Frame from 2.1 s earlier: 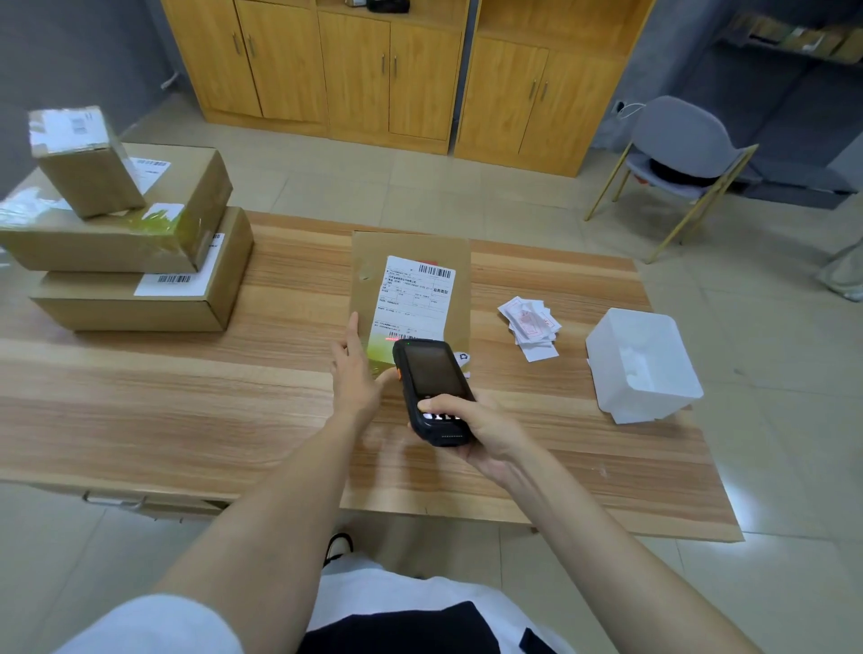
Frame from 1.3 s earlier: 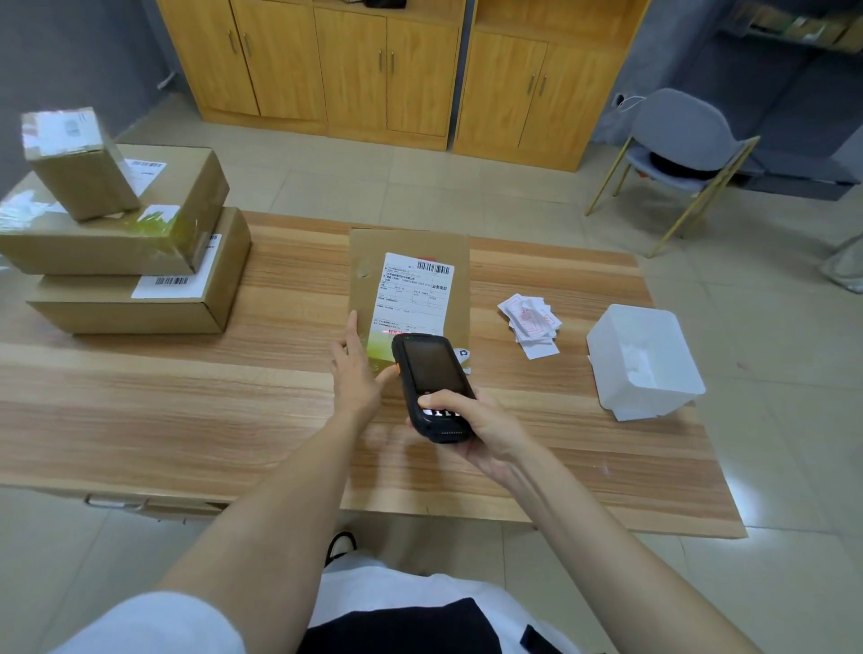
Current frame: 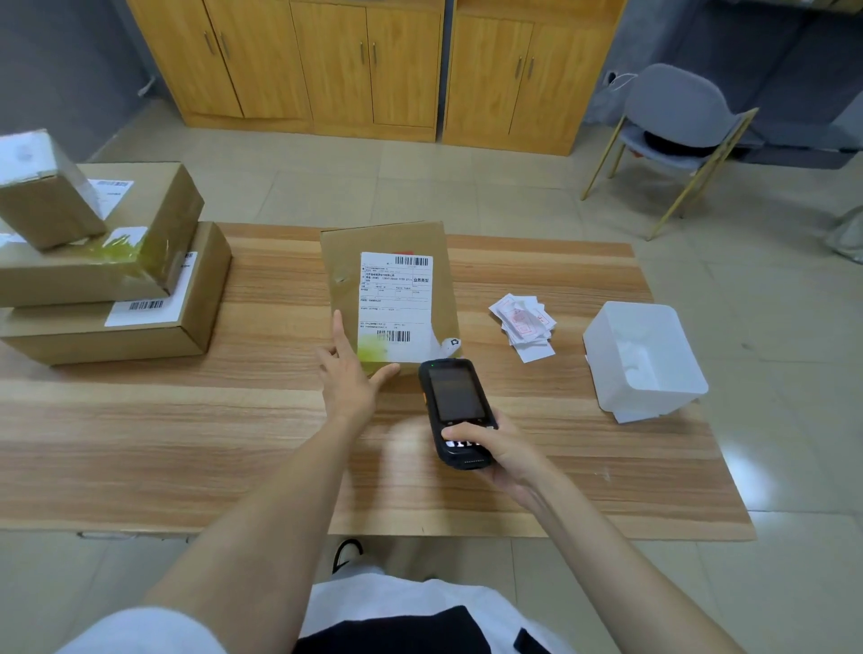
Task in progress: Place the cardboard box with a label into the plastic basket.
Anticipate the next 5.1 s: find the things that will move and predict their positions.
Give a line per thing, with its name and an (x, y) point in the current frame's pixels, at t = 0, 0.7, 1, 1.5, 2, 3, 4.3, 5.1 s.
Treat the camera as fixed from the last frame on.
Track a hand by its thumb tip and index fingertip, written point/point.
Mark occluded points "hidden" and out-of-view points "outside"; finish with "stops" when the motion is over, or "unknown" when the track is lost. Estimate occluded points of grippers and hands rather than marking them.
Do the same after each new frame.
black handheld barcode scanner: (458, 411) (508, 434) stops
white sticker with red stamp: (525, 320) (525, 320) (525, 320) (525, 320) (525, 320) (491, 252) (548, 334) (526, 316)
left hand: (400, 364)/(333, 311) (393, 334)/(332, 286) (394, 327)/(334, 281) (393, 322)/(334, 277) (390, 336)/(337, 287) (505, 241)/(479, 210) (537, 292)/(541, 314) (527, 295)/(528, 300)
right hand: (442, 439)/(442, 414) (485, 468)/(518, 434) (487, 477)/(519, 437) (492, 443)/(533, 414) (513, 343)/(541, 323) (502, 244)/(506, 270) (544, 308)/(545, 312) (548, 305)/(549, 306)

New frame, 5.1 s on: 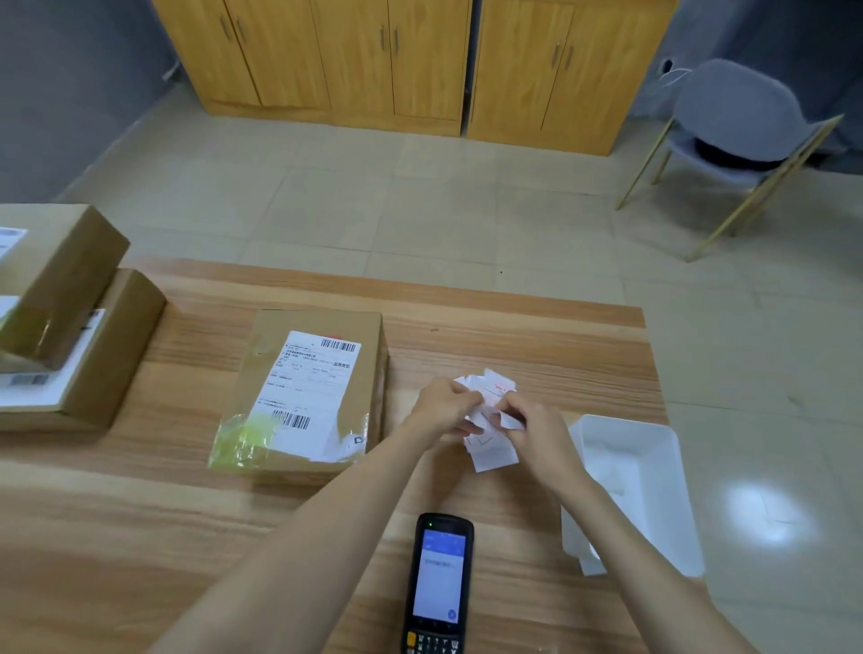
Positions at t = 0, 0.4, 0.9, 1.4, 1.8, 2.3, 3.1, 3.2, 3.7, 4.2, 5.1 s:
white sticker with red stamp: (488, 409) (466, 402) (482, 405) (351, 391) (299, 396) (350, 397) (285, 348) (294, 349) (551, 384) (550, 404) (336, 378)
white sticker backing paper: hidden hidden hidden hidden hidden hidden (485, 390) (526, 393) (644, 447) hidden hidden
left hand: (479, 400)/(480, 406) (452, 396)/(448, 401) (479, 370)/(476, 364) (333, 361)/(334, 355) (281, 392)/(261, 364) (328, 404)/(331, 413) (264, 345)/(271, 354) (277, 352)/(280, 357) (549, 399)/(538, 401) (561, 418)/(546, 420) (282, 371)/(276, 352)
right hand: (500, 421)/(499, 427) (499, 416)/(501, 420) (484, 375)/(480, 394) (358, 373)/(356, 381) (280, 398)/(282, 416) (332, 407)/(328, 421) (500, 401)/(494, 405) (539, 408)/(534, 409) (648, 463)/(642, 471) (610, 502)/(608, 492) (311, 402)/(320, 374)

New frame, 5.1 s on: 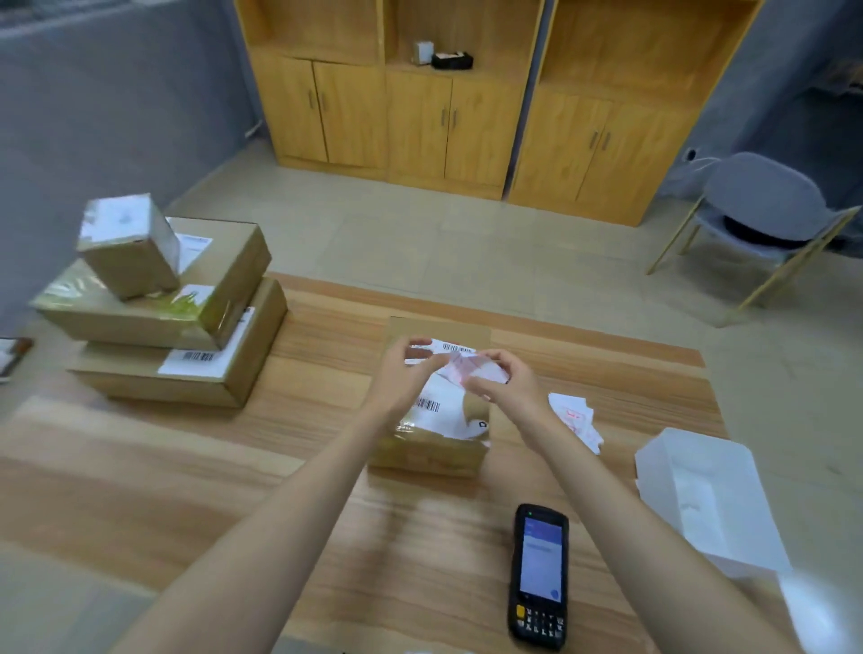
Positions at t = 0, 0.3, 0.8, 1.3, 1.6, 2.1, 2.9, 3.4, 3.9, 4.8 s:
white sticker with red stamp: (469, 369) (443, 379) (455, 400) (464, 411) (463, 419) (463, 420) (475, 412) (473, 428) (471, 434) (473, 424)
left hand: (448, 352)/(434, 341) (428, 350)/(419, 357) (432, 375)/(424, 374) (441, 416)/(451, 390) (442, 430)/(447, 396) (444, 429)/(448, 395) (453, 427)/(456, 387) (452, 443)/(452, 403) (453, 450)/(451, 410) (454, 437)/(447, 405)
right hand: (463, 381)/(470, 360) (445, 407)/(451, 345) (476, 418)/(479, 395) (487, 433)/(484, 398) (485, 439)/(481, 405) (485, 436)/(480, 402) (497, 431)/(489, 400) (490, 446)/(483, 413) (491, 452)/(482, 419) (493, 439)/(487, 413)

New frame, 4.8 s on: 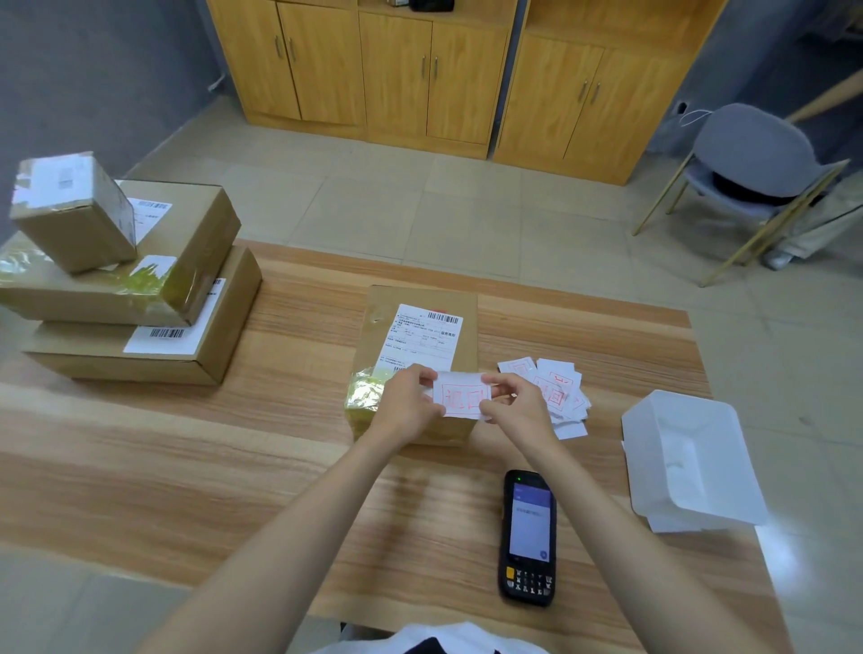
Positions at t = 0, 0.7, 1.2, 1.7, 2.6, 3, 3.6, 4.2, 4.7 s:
medium cardboard box with shipping label: (418, 360) (418, 360) (418, 360) (418, 360) (418, 358) (412, 358) (191, 380) outside outside
white sticker with red stamp: (461, 395) (460, 396) (454, 397) (449, 397) (453, 397) (451, 393) (271, 406) outside outside
left hand: (442, 408)/(434, 376) (447, 404)/(438, 382) (435, 410)/(426, 368) (440, 411)/(437, 363) (418, 423)/(359, 338) (393, 411)/(361, 352) (214, 472)/(111, 429) outside outside
right hand: (481, 410)/(476, 383) (478, 412)/(473, 382) (478, 406)/(477, 379) (448, 406)/(464, 366) (465, 430)/(474, 384) (438, 418)/(459, 367) (259, 445)/(267, 370) outside outside

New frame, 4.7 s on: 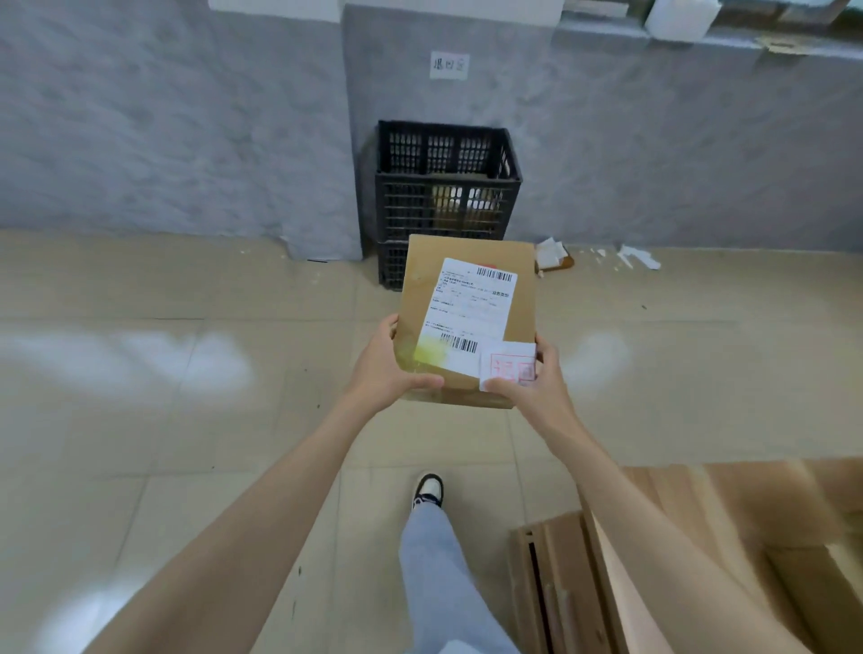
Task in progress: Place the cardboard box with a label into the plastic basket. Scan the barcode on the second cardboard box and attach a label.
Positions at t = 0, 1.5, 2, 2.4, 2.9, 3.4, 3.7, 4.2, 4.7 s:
medium cardboard box with shipping label: (467, 318) (412, 117) (408, 164) (408, 183) (408, 175) (404, 175) (404, 175) (404, 175) hidden
white sticker with red stamp: (507, 365) (428, 129) (423, 177) (423, 195) (422, 183) (422, 180) (422, 180) (422, 180) hidden
left hand: (447, 382)/(402, 313) (404, 134)/(384, 119) (403, 181)/(383, 163) (401, 196)/(389, 187) (405, 182)/(394, 170) (431, 118)/(432, 103) (460, 106)/(473, 93) (519, 117)/(548, 107) (544, 264)/(597, 260)
right hand: (482, 386)/(522, 335) (422, 135)/(439, 125) (417, 183)/(432, 173) (416, 200)/(431, 189) (418, 184)/(434, 172) (433, 122)/(452, 114) (464, 111)/(495, 106) (516, 142)/(562, 144) (538, 298)/(614, 327)

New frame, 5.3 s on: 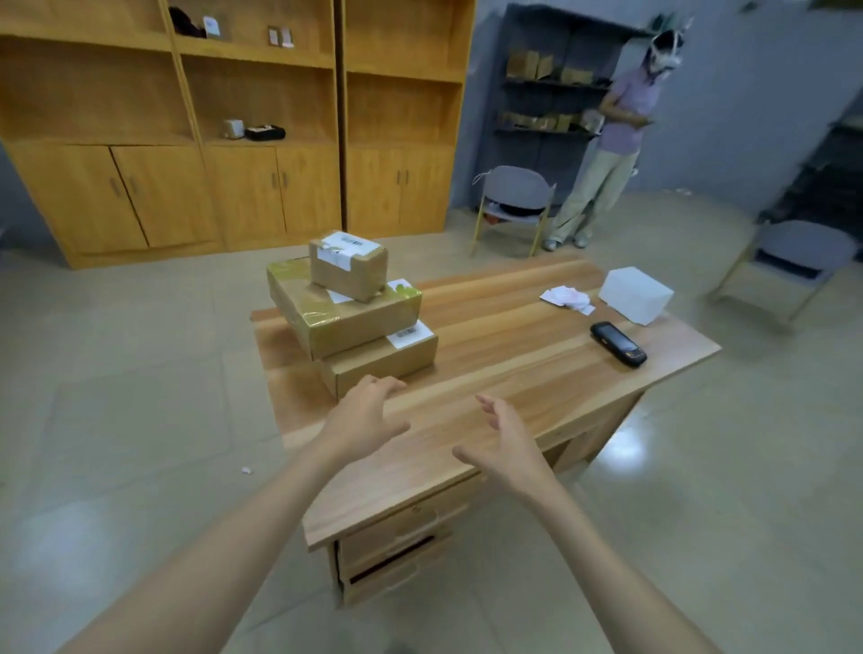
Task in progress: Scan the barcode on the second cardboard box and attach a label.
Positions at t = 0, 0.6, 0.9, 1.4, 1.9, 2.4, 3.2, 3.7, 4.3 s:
small cardboard box with barcode: (348, 264) (348, 264) (348, 264) (348, 264) (353, 259) (384, 241) (533, 338) stops
left hand: (412, 421)/(405, 382) (488, 320)/(475, 298) (495, 311)/(476, 293) (427, 296)/(385, 264) (387, 259)/(332, 237) (425, 245)/(370, 232) (537, 334)/(522, 341) (536, 328)/(513, 305) (549, 331)/(528, 311)
right hand: (453, 445)/(475, 391) (517, 323)/(524, 292) (527, 308)/(524, 278) (468, 294)/(457, 267) (388, 270)/(382, 240) (419, 255)/(416, 226) (567, 328)/(552, 311) (598, 331)/(602, 315) (618, 351)/(620, 349)

